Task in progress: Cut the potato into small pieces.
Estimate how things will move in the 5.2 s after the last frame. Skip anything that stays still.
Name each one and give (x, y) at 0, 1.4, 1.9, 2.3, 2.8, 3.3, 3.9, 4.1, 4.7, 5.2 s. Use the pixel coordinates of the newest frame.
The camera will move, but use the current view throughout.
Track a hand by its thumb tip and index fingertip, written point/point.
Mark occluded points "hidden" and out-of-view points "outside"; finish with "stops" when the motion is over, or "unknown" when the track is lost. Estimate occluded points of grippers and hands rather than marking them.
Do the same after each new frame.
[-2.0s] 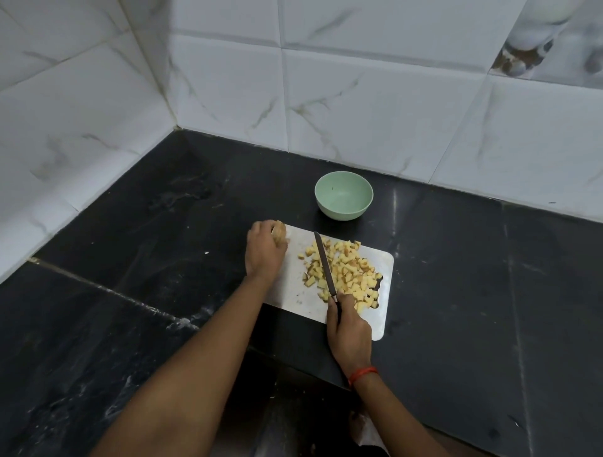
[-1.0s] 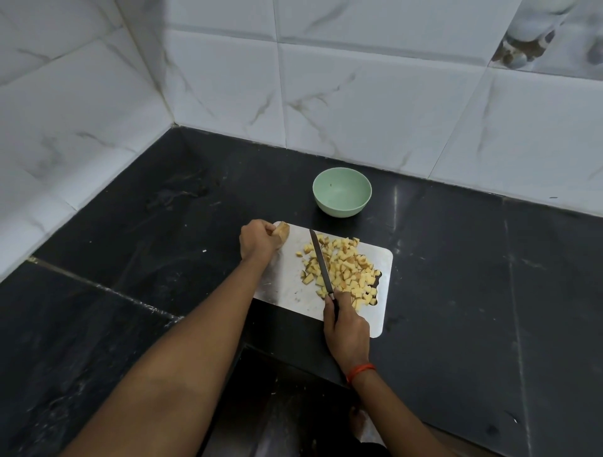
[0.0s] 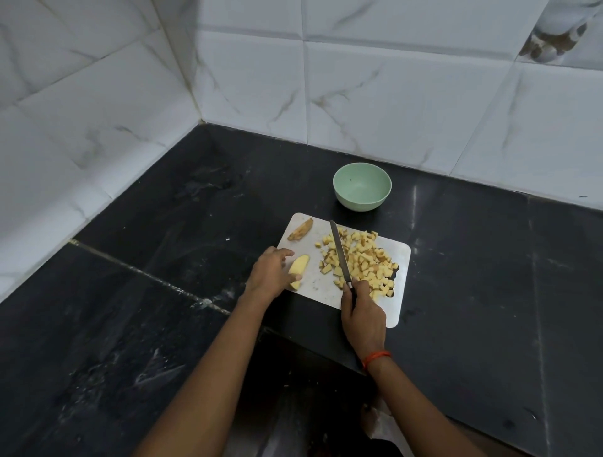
kitchen knife: (342, 256) (311, 261) (330, 301) (312, 267) (306, 265) (327, 305) (350, 270) (348, 271) (319, 271) (320, 269)
potato slice: (298, 270) (308, 267) (309, 266) (308, 268) (309, 266) (310, 267) (308, 271) (293, 265) (300, 266) (303, 266)
left hand: (299, 277)/(292, 252) (310, 282)/(308, 270) (310, 282)/(306, 270) (305, 281)/(306, 275) (303, 279)/(305, 270) (304, 281)/(306, 276) (297, 272)/(310, 259) (290, 270)/(287, 256) (296, 275)/(296, 258) (308, 268)/(301, 259)
right hand: (346, 288)/(351, 289) (326, 288)/(321, 270) (352, 341)/(347, 329) (326, 297)/(325, 286) (322, 293)/(318, 277) (348, 350)/(344, 335) (360, 306)/(363, 307) (358, 306)/(362, 309) (329, 297)/(335, 301) (328, 296)/(335, 299)

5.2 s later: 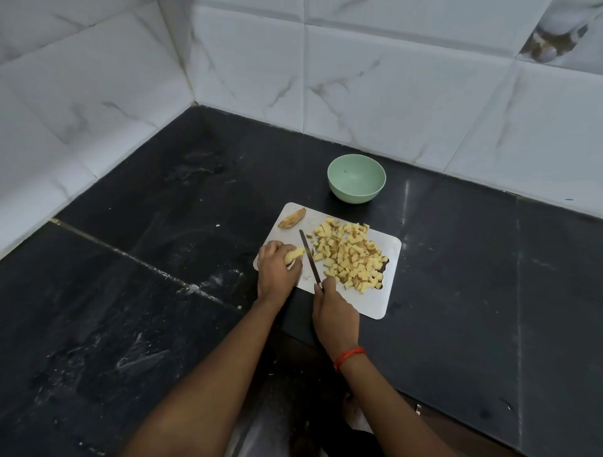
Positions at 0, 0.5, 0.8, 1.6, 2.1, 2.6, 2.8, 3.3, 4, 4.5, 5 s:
kitchen knife: (311, 259) (309, 260) (307, 261) (302, 257) (311, 274) (300, 258) (300, 261) (302, 258) (300, 258) (311, 277) (299, 260)
right hand: (318, 286)/(324, 289) (316, 285)/(322, 282) (317, 289)/(321, 279) (313, 291)/(315, 282) (324, 312)/(324, 302) (312, 290)/(312, 281) (312, 296)/(312, 284) (310, 292)/(315, 285) (308, 288)/(312, 282) (320, 314)/(321, 308) (309, 297)/(312, 289)

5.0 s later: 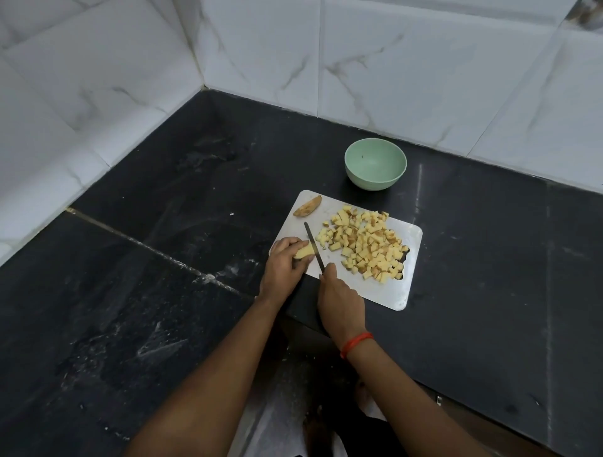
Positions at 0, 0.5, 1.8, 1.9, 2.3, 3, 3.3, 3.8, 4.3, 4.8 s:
kitchen knife: (316, 250) (323, 268) (328, 266) (329, 259) (309, 251) (320, 258) (308, 252) (322, 268) (305, 255) (343, 253)
left hand: (311, 257)/(305, 242) (311, 256)/(306, 242) (309, 256)/(301, 242) (305, 255)/(301, 244) (305, 255)/(302, 244) (298, 257)/(295, 246) (299, 258)/(299, 250) (299, 256)/(297, 249) (298, 257)/(297, 252) (318, 263)/(302, 231)
right hand: (326, 287)/(330, 280) (339, 310)/(336, 294) (336, 301)/(341, 300) (333, 292)/(340, 296) (322, 285)/(327, 278) (325, 293)/(334, 293) (318, 280)/(323, 278) (336, 315)/(337, 301) (317, 284)/(321, 280) (351, 286)/(358, 291)

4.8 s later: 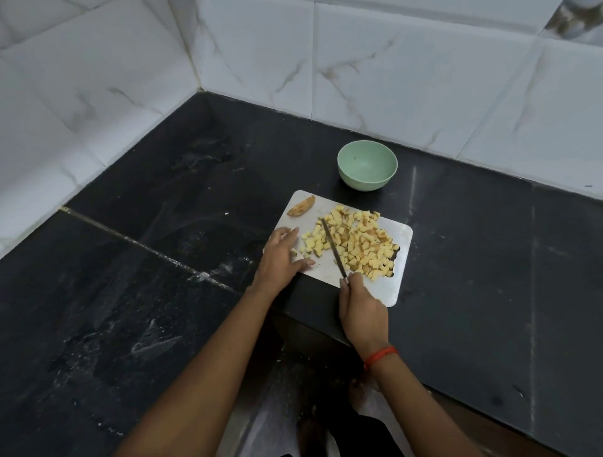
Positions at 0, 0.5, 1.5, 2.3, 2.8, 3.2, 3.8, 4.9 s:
kitchen knife: (334, 251) (351, 248) (363, 245) (361, 245) (312, 265) (317, 247) (332, 242) (315, 241)
potato slice: (301, 206) (301, 206) (307, 204) (302, 183) (282, 217) (286, 228) (304, 249) (314, 244)
left hand: (311, 261)/(296, 230) (317, 237)/(320, 229) (308, 211)/(303, 203) (293, 189)/(296, 187) (279, 223)/(274, 220) (284, 231)/(280, 227) (295, 263)/(309, 238) (312, 257)/(312, 252)
right hand: (343, 282)/(350, 288) (357, 278)/(362, 284) (365, 279)/(369, 283) (364, 279)/(366, 285) (327, 288)/(337, 293) (333, 286)/(336, 278) (341, 270)/(346, 277) (326, 277)/(324, 263)

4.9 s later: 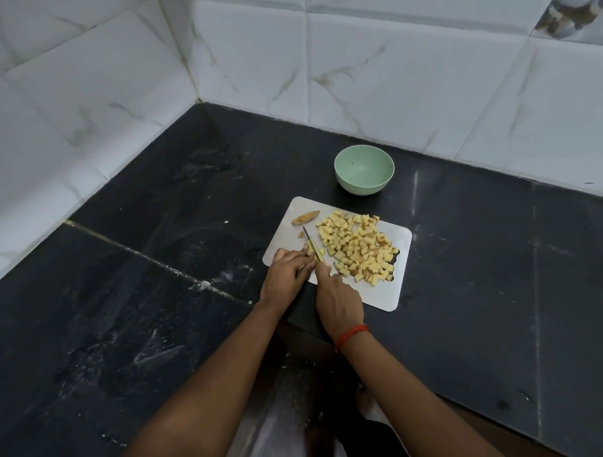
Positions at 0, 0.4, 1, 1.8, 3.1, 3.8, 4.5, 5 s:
kitchen knife: (314, 248) (323, 275) (343, 266) (312, 248) (323, 258) (318, 262) (316, 255) (322, 263)
potato slice: (313, 251) (315, 254) (313, 259) (304, 259) stops
right hand: (326, 283)/(323, 269) (336, 312)/(333, 293) (349, 296)/(353, 302) (327, 289)/(325, 273) (333, 295)/(335, 291) (331, 299)/(329, 284) (329, 293)/(328, 282) (328, 301)/(331, 295)

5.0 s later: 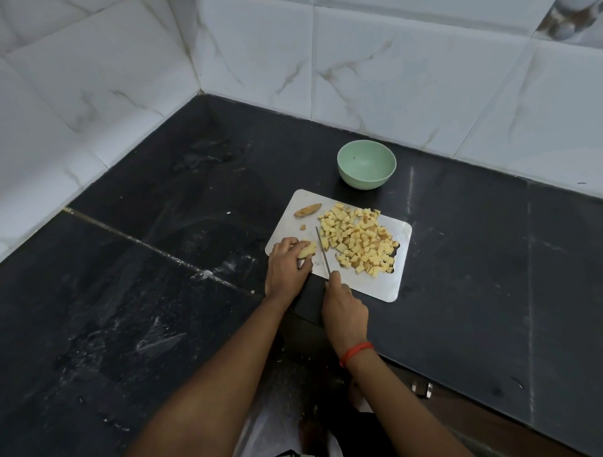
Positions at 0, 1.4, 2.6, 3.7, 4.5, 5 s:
kitchen knife: (324, 253) (316, 252) (315, 250) (312, 249) (315, 249) (302, 248)
left hand: (308, 258)/(306, 243) (311, 256)/(307, 245) (310, 254)/(306, 246) (308, 252)/(306, 246) (304, 252)/(303, 244) (278, 242)/(283, 238)
right hand: (330, 291)/(333, 286) (326, 287)/(329, 282) (325, 277)/(328, 275) (325, 280)/(324, 272) (324, 284)/(332, 283) (314, 270)/(321, 273)

